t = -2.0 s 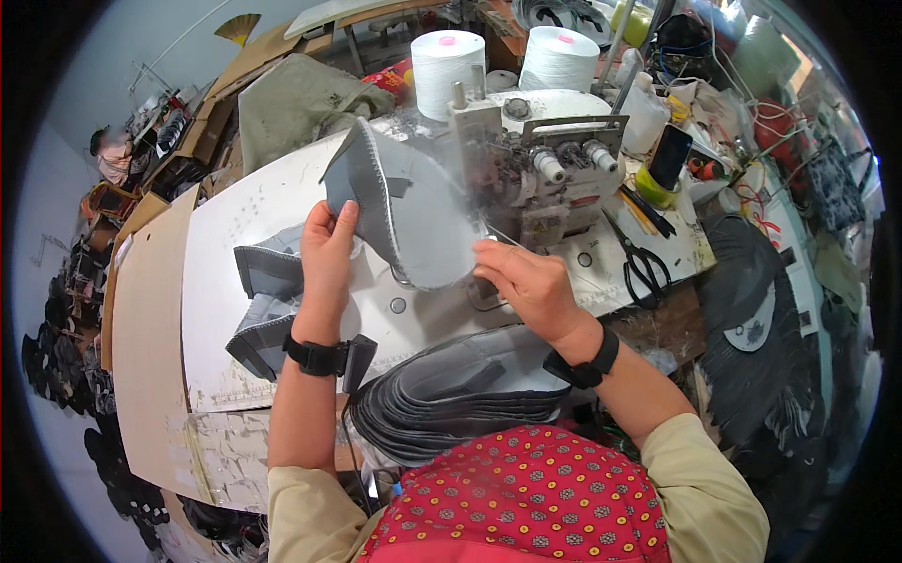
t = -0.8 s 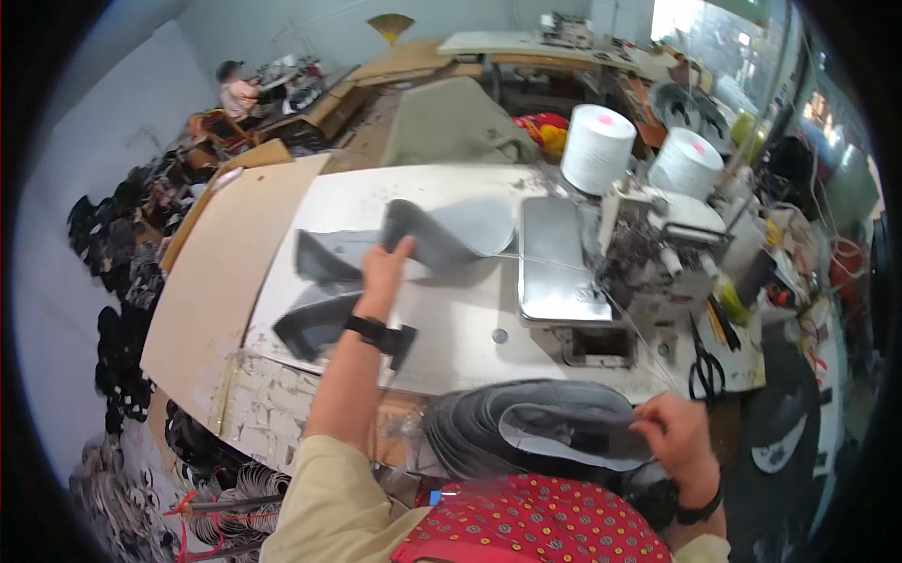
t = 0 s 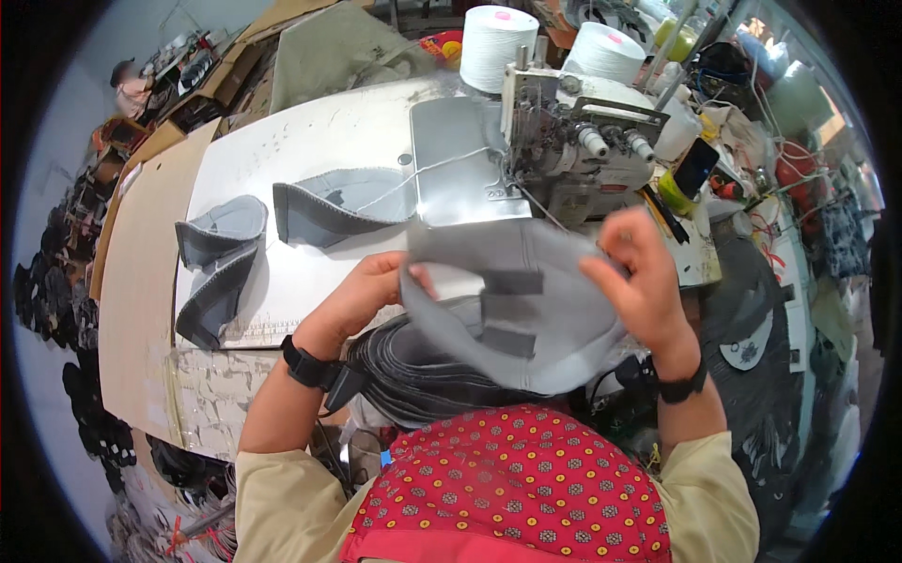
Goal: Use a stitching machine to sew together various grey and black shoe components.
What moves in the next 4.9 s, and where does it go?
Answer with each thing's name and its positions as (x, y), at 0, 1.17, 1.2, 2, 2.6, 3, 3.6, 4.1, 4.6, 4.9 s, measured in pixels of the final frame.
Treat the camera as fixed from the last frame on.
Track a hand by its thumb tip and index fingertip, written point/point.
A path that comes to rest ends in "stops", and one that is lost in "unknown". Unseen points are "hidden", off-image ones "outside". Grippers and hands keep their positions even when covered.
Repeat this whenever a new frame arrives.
grey stitched shoe upper: (510, 305) (456, 187) (478, 186) (522, 116) (478, 196) (454, 151) (478, 202) (375, 131) (318, 184) (318, 184)
grey stitched shoe upper: hidden hidden hidden hidden hidden hidden hidden (477, 334) (462, 195) (451, 152)
left hand: (417, 264)/(431, 283) (466, 273)/(472, 221) (465, 278)/(481, 222) (463, 196)/(450, 145) (424, 151)/(430, 172) (406, 140)/(408, 140) (456, 258)/(477, 229) (335, 161)/(328, 180) (385, 148)/(410, 177) (411, 143)/(406, 152)
right hand: (579, 269)/(588, 254) (521, 231)/(518, 212) (522, 233)/(517, 215) (511, 228)/(512, 213) (525, 269)/(510, 257) (518, 232)/(515, 219) (528, 257)/(535, 241) (546, 344)/(556, 327) (523, 206)/(514, 201) (505, 240)/(507, 220)

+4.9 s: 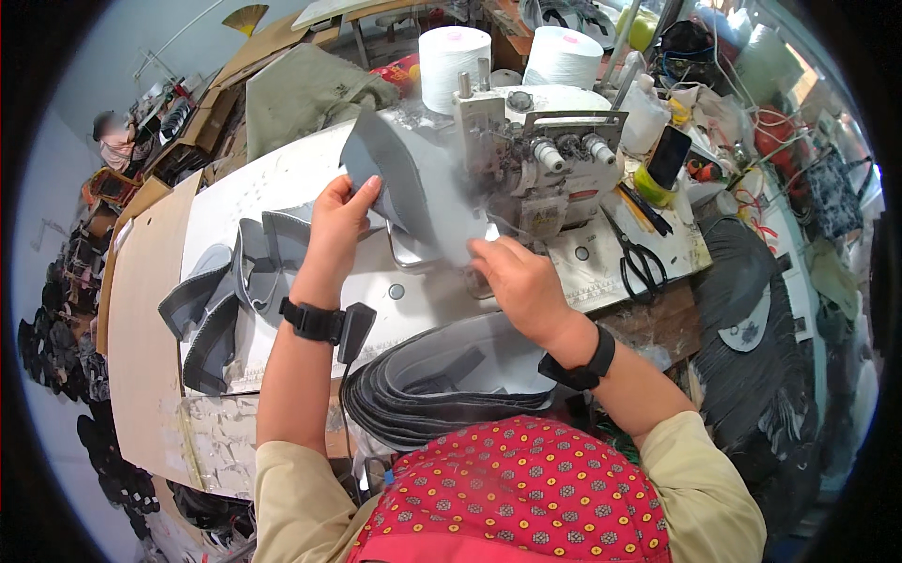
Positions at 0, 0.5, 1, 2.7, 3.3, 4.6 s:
grey stitched shoe upper: (416, 186) (389, 234) (450, 167) (383, 240) (390, 152) (286, 238)
grey stitched shoe upper: hidden hidden hidden hidden (474, 355) (455, 331)
left hand: (377, 182)/(374, 191) (427, 286)/(421, 276) (407, 261)/(418, 250) (403, 291)/(401, 293) (356, 185)/(364, 195) (412, 339)/(413, 322)
right hand: (478, 265)/(477, 245) (490, 245)/(485, 229) (487, 271)/(483, 262) (491, 254)/(489, 231) (547, 164)/(568, 179) (517, 313)/(509, 305)

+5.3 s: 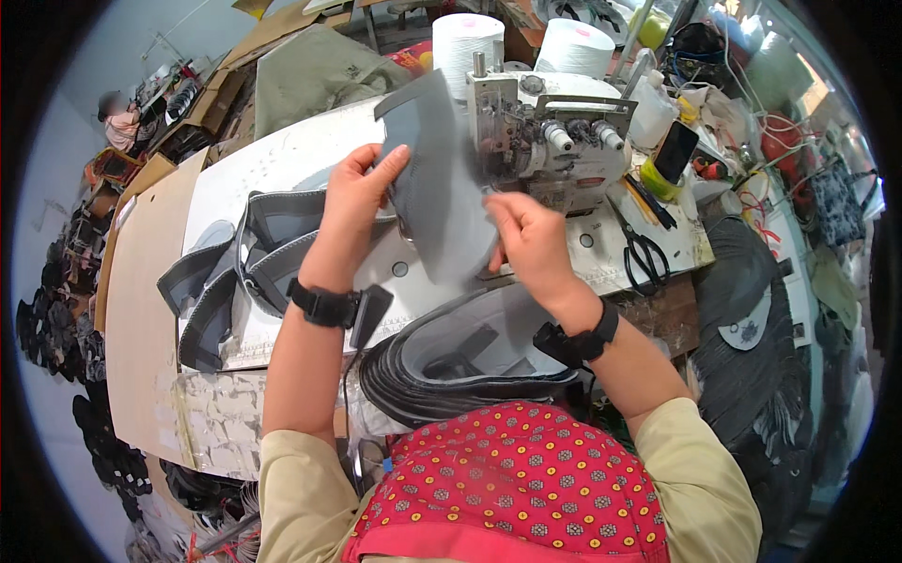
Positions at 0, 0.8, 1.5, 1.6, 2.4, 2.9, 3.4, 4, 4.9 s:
grey stitched shoe upper: (193, 269) (193, 269) (193, 269) (193, 269) (193, 269) (193, 269) (144, 294) (143, 273) (143, 273)
grey stitched shoe upper: (206, 324) (206, 324) (206, 324) (206, 324) (206, 324) (206, 324) (166, 332) stops
grey stitched shoe upper: (282, 270) (282, 270) (282, 270) (282, 270) (282, 270) (282, 270) (199, 296) (207, 271) (207, 271)
grey stitched shoe upper: (286, 215) (286, 215) (286, 215) (286, 215) (286, 215) (286, 215) (197, 245) (221, 214) (221, 214)
grey stitched shoe upper: (437, 180) (464, 195) (467, 206) (459, 223) (396, 202) (368, 132) (288, 224) stops
grey stitched shoe upper: hidden hidden hidden hidden (479, 340) (476, 346) (473, 267) (420, 169) (464, 129)
left hand: (391, 148)/(393, 169) (420, 270)/(455, 225) (442, 204)/(430, 172) (433, 204)/(430, 183) (375, 229)/(375, 256) (386, 164)/(391, 170) (262, 215)/(237, 215) (369, 167)/(356, 168) (418, 233)/(418, 214)
right hand: (492, 215)/(487, 204) (504, 234)/(494, 221) (500, 244)/(492, 222) (508, 257)/(495, 233) (495, 228)/(493, 208) (521, 314)/(526, 292) (555, 244)/(547, 227) (484, 245)/(486, 222) (481, 246)/(489, 240)

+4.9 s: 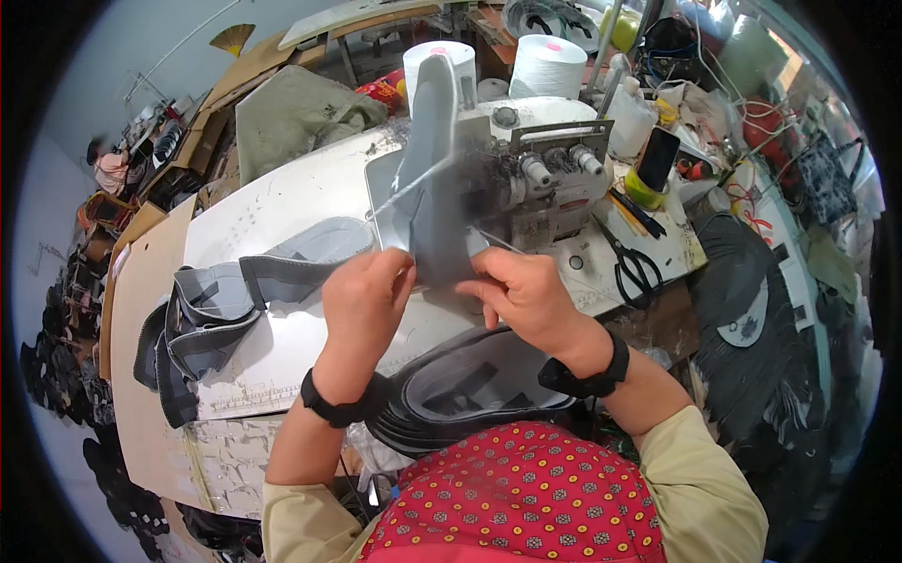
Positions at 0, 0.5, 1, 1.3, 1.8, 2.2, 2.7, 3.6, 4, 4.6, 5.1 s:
grey stitched shoe upper: (437, 183) (439, 253) (397, 214) (386, 252) (393, 178) (287, 277) stops
grey stitched shoe upper: hidden hidden hidden (486, 378) (485, 376) (489, 327) (415, 218) (443, 202) (436, 164) (427, 243) (405, 206)
left hand: (406, 277)/(404, 259) (412, 245)/(408, 221) (357, 206)/(360, 210) (380, 285)/(392, 323) (388, 232)/(388, 233) (271, 225)/(250, 231) (377, 197)/(374, 200) (410, 297)/(428, 272) (394, 257)/(410, 245) (372, 221)/(381, 214) (383, 210)/(361, 200)
right hand: (469, 288)/(476, 281) (500, 270)/(485, 263) (481, 279)/(477, 262) (487, 265)/(479, 243) (517, 350)/(522, 332) (561, 282)/(557, 270) (480, 263)/(475, 249) (480, 281)/(488, 270) (465, 274)/(487, 276) (493, 301)/(481, 293) (489, 261)/(481, 249)

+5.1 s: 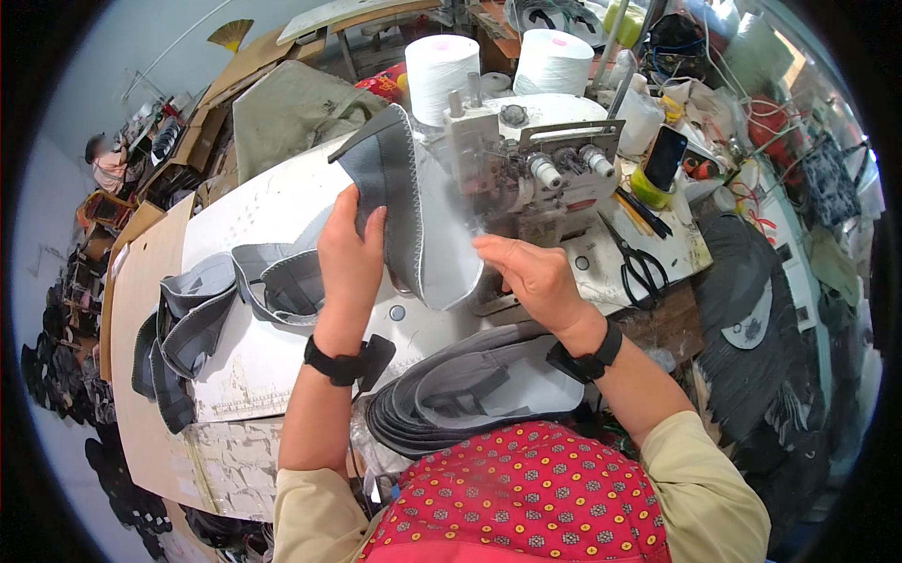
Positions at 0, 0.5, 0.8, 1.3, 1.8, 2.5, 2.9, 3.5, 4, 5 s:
grey stitched shoe upper: (409, 208) (389, 207) (383, 243) (384, 267) (375, 189) (305, 255) stops
grey stitched shoe upper: hidden hidden hidden (496, 380) (470, 377) (434, 231) (388, 213) (434, 240) (456, 155) (425, 226)
left hand: (385, 210)/(363, 200) (370, 237)/(357, 223) (372, 286)/(359, 272) (451, 324)/(446, 305) (333, 218)/(336, 229) (358, 206)/(391, 220) (368, 218)/(360, 221) (417, 320)/(448, 271) (404, 246)/(391, 207) (378, 214)/(380, 204)
right hand: (495, 263)/(487, 251) (485, 274)/(483, 255) (488, 271)/(486, 251) (495, 267)/(496, 249) (534, 366)/(532, 351) (483, 242)/(480, 238) (479, 287)/(482, 263) (488, 289)/(484, 270) (472, 274)/(478, 264) (497, 285)/(487, 274)

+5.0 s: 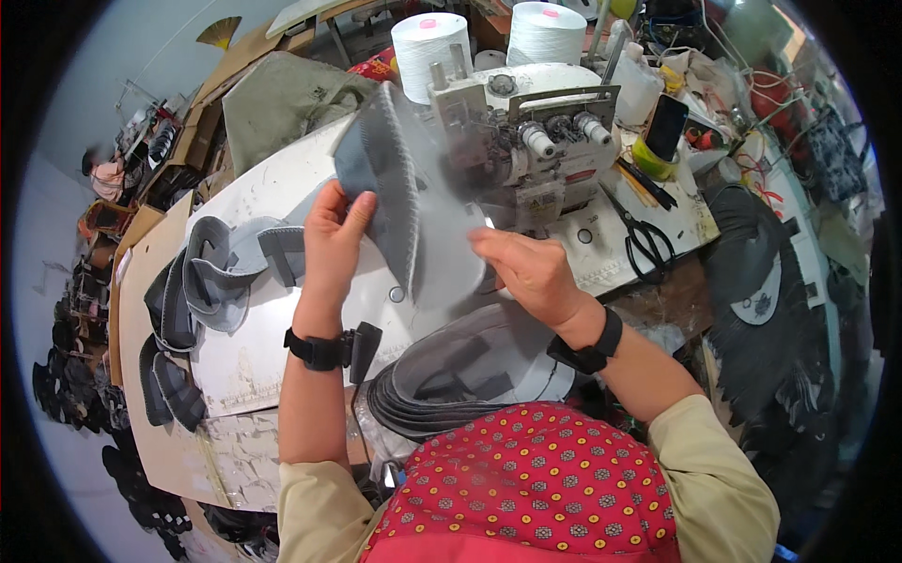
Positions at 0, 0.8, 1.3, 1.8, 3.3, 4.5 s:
grey stitched shoe upper: (416, 204) (411, 234) (363, 167) (300, 249) stops
grey stitched shoe upper: hidden (489, 354) (471, 373) (456, 276) (433, 158) (379, 206)
left hand: (370, 195)/(372, 185) (444, 314)/(445, 280) (305, 214)/(305, 222) (348, 249)/(357, 269) (395, 265)/(395, 240) (329, 205)/(341, 212)
right hand: (496, 262)/(485, 250) (504, 239)/(500, 221) (516, 342)/(520, 330) (503, 233)/(490, 230) (477, 272)/(482, 259) (484, 254)/(475, 234)

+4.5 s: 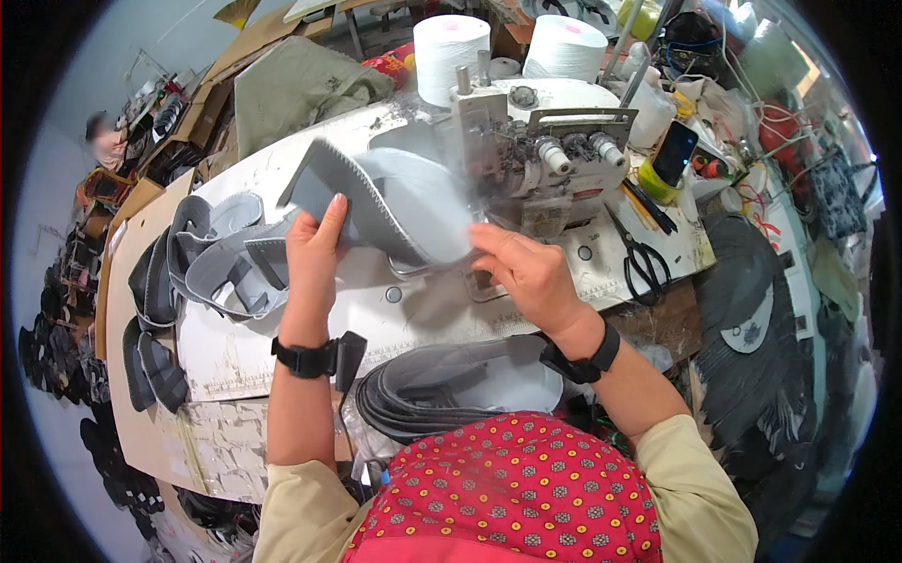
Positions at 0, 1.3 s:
grey stitched shoe upper: (388, 204) (323, 256)
grey shoe upper: (472, 376) (458, 396)
left hand: (336, 198)/(346, 206) (396, 427)/(395, 378)
right hand: (487, 262)/(480, 242) (509, 339)/(510, 330)

